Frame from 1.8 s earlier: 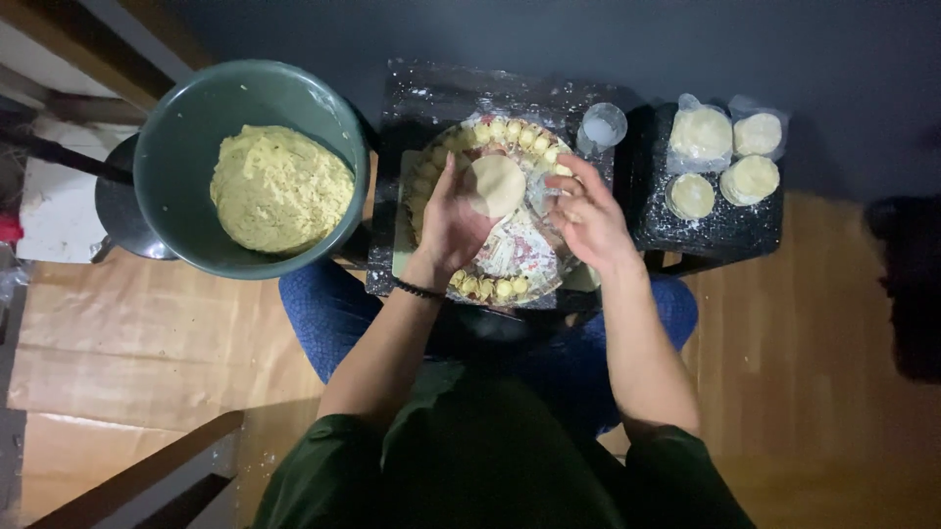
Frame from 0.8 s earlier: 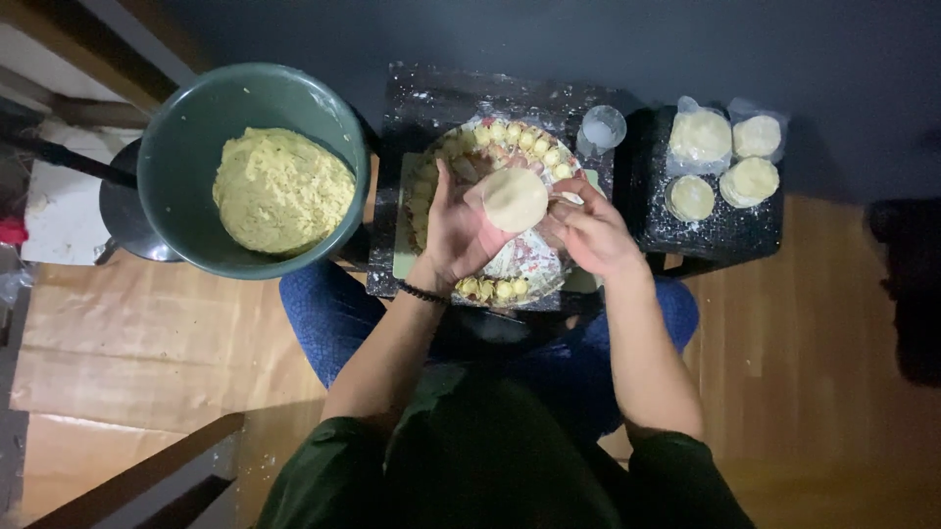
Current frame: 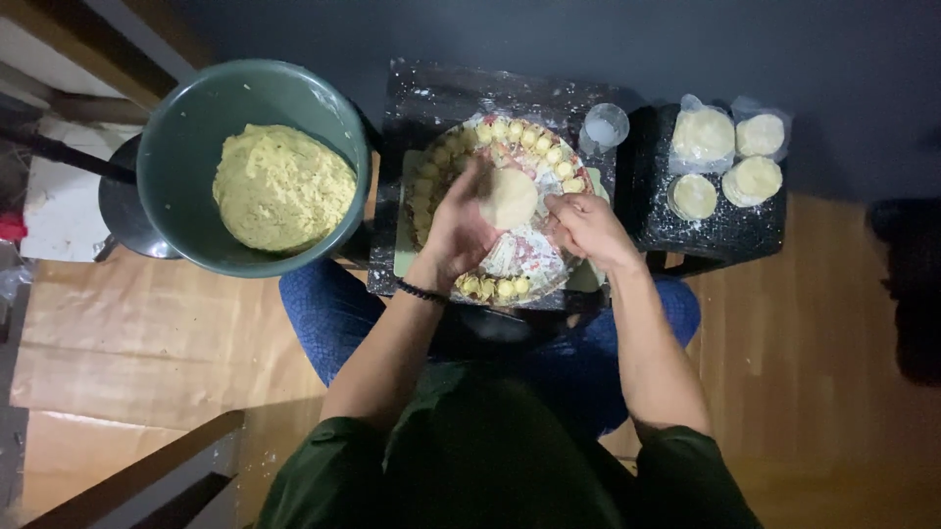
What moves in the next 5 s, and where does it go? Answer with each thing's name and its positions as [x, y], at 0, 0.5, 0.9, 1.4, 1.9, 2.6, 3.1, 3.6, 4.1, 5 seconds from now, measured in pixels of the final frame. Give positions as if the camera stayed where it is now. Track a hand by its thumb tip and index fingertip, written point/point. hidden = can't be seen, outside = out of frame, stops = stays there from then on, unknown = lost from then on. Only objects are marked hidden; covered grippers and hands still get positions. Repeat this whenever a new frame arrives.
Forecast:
round dumpling wrapper: [509, 197] [504, 194] [496, 194] [500, 192] [509, 205] [502, 219] [507, 201] [509, 205] [490, 214] [291, 181]
small ball of yellow filling: [574, 197] [574, 197] [552, 197] [568, 198] [583, 198] [518, 207] [514, 209] [510, 211] [506, 213] [360, 180]
left hand: [470, 158]/[511, 165] [480, 161]/[500, 164] [465, 158]/[496, 164] [471, 156]/[500, 162] [489, 170]/[509, 180] [506, 186]/[516, 184] [512, 195]/[509, 178] [516, 199]/[514, 182] [481, 196]/[489, 187] [259, 175]/[268, 180]
right hand: [549, 198]/[550, 227] [553, 203]/[552, 183] [553, 197]/[545, 176] [558, 193]/[547, 177] [553, 212]/[559, 204] [509, 218]/[517, 194] [534, 204]/[544, 171] [529, 209]/[532, 204] [502, 215]/[507, 195] [353, 180]/[347, 169]

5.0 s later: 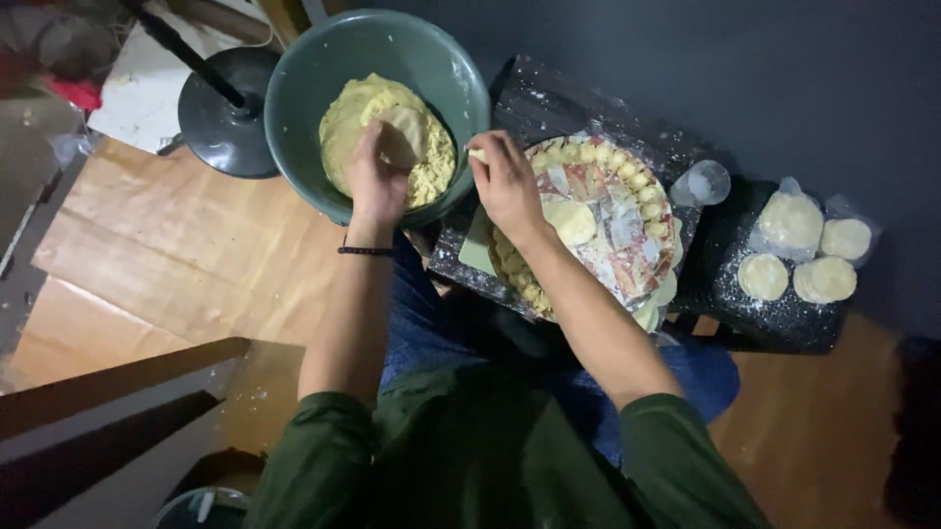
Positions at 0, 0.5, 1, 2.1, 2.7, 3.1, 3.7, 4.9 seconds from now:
round dumpling wrapper: [401, 137] [404, 131] [441, 133] [601, 203] [596, 202] [608, 212] [615, 210] [606, 227]
small ball of yellow filling: [478, 156] [481, 153] [564, 242] [677, 229] [660, 219] [635, 213] hidden hidden
left hand: [373, 122]/[380, 130] [390, 127]/[404, 133] [424, 128]/[426, 115] [601, 172]/[602, 178] [588, 159]/[600, 173] [609, 171]/[622, 190] [635, 214]/[635, 204] [625, 235]/[616, 214]
right hand: [470, 154]/[470, 142] [491, 160]/[484, 149] [552, 248]/[542, 242] [654, 221]/[649, 218] [642, 220]/[643, 212] [625, 217]/[629, 193] [614, 230]/[628, 201] [626, 234]/[630, 224]

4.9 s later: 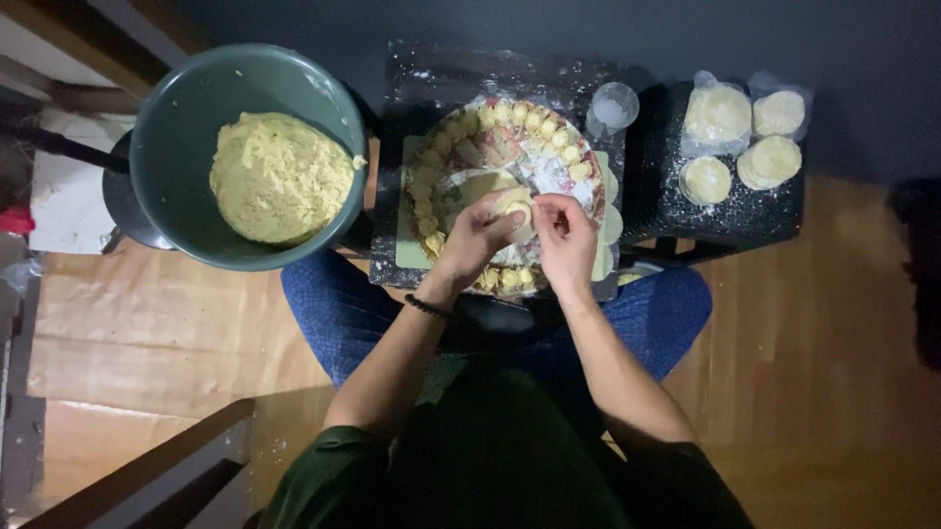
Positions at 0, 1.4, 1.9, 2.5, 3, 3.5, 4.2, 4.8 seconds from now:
left hand: [528, 215]/[521, 194] [528, 218]/[521, 196] [512, 204]/[506, 191] [528, 217]/[519, 197] [518, 206]/[515, 196] [522, 214]/[521, 195] [517, 215]/[517, 200] [530, 248]/[527, 201]

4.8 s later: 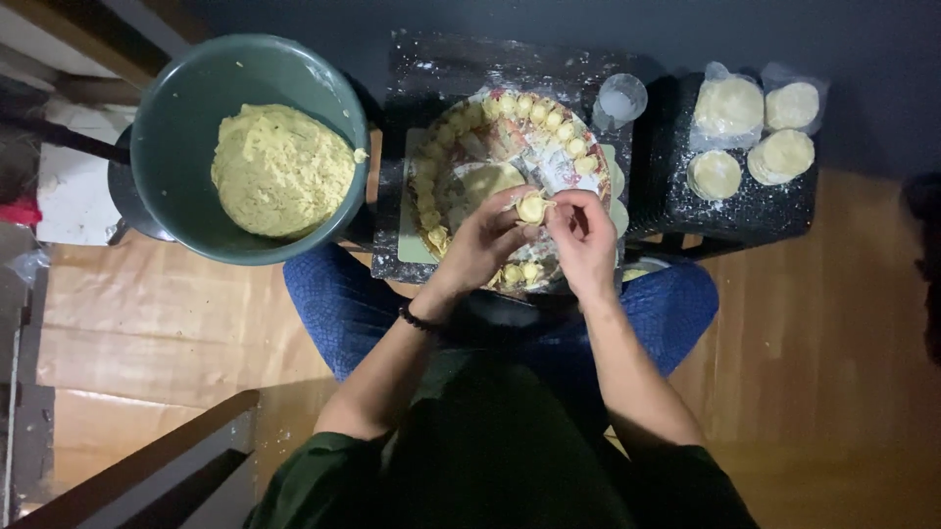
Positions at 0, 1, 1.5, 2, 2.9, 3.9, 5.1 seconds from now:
round dumpling wrapper: [532, 209] [532, 220] [538, 244] [530, 242] [519, 232] [526, 237] [510, 226]
small ball of yellow filling: [532, 209] [532, 220] [538, 241] [530, 239] [519, 231] hidden [510, 225]
left hand: [533, 237]/[531, 189] [557, 252]/[548, 194] [584, 275]/[579, 228] [577, 271]/[567, 241] [568, 243]/[550, 229] [566, 235]/[543, 226] [554, 235]/[533, 220]
right hand: [550, 212]/[553, 203] [562, 228]/[563, 220] [557, 241]/[553, 225] [557, 244]/[549, 241] [558, 253]/[551, 230] [527, 242]/[534, 220] [562, 218]/[539, 211]

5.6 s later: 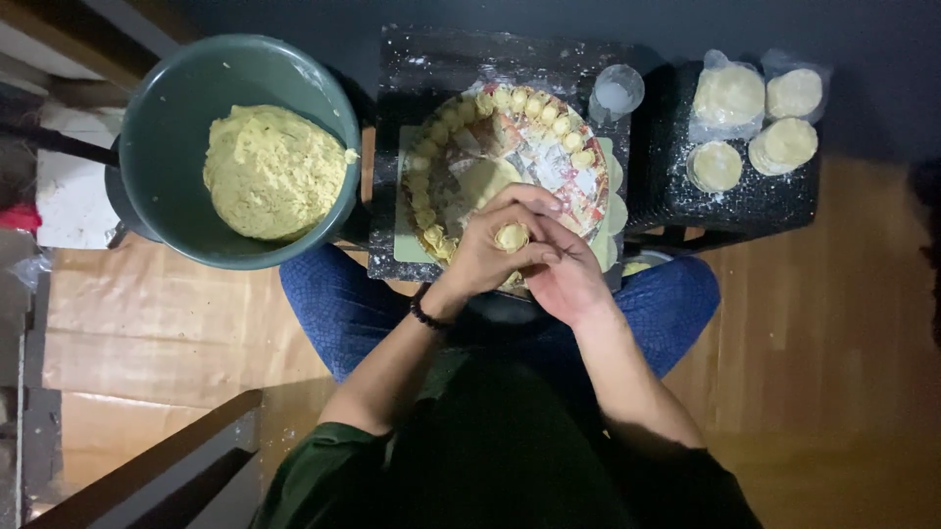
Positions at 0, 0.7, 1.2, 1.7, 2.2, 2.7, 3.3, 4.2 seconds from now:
round dumpling wrapper: [490, 182] [490, 182] [490, 182] [490, 182] [493, 172] [490, 168] [476, 171] [568, 178]
left hand: [562, 258]/[545, 239] [530, 245]/[524, 228] [498, 241]/[504, 232] [488, 232]/[491, 225] [480, 207]/[479, 201] [481, 215]/[481, 179] [456, 168]/[451, 161] [538, 159]/[538, 158]
right hand: [540, 247]/[529, 230] [571, 202]/[581, 192] [581, 175]/[579, 160] [574, 178]/[590, 148] [505, 191]/[506, 182] [497, 186]/[497, 170] [488, 168]/[493, 158] [588, 156]/[585, 162]

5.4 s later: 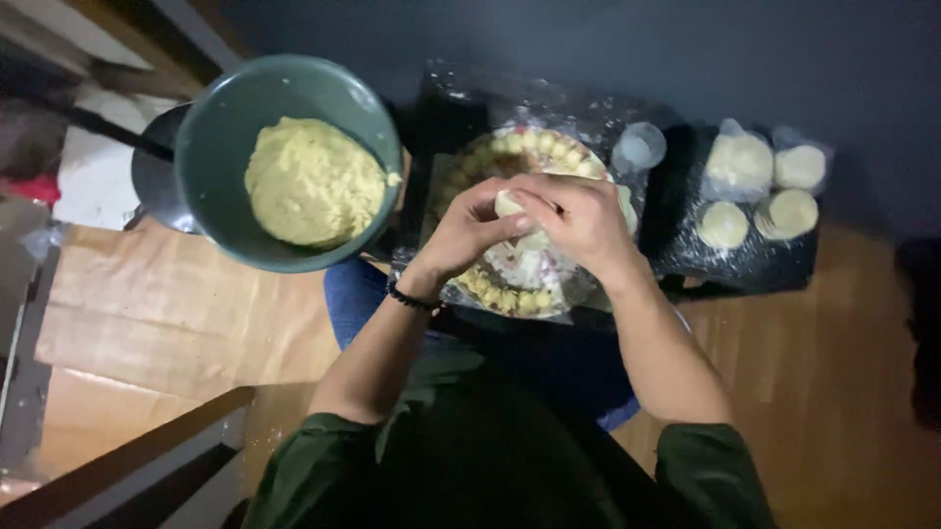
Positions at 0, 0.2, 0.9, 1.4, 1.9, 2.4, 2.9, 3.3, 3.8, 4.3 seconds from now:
round dumpling wrapper: [512, 207] [453, 195] [229, 194] [220, 188] [217, 193] [219, 191] [218, 192] [237, 191] [409, 179] [476, 220]
small lump of yellow filling: hidden hidden hidden hidden hidden hidden [326, 160] [445, 223] hidden hidden
left hand: [533, 229]/[525, 205] [486, 213]/[474, 185] [230, 176]/[233, 176] [217, 176]/[228, 177] [214, 180]/[219, 173] [220, 181]/[225, 174] [220, 179]/[223, 176] [249, 173]/[242, 178] [418, 164]/[409, 160] [468, 209]/[475, 201]
right hand: [517, 195]/[510, 184] [469, 171]/[463, 166] [324, 188]/[322, 187] [334, 181]/[342, 161] [338, 190]/[333, 181] [336, 187]/[344, 185] [306, 169]/[304, 159] [440, 162]/[443, 206] [574, 196]/[571, 232] [576, 205]/[570, 244]

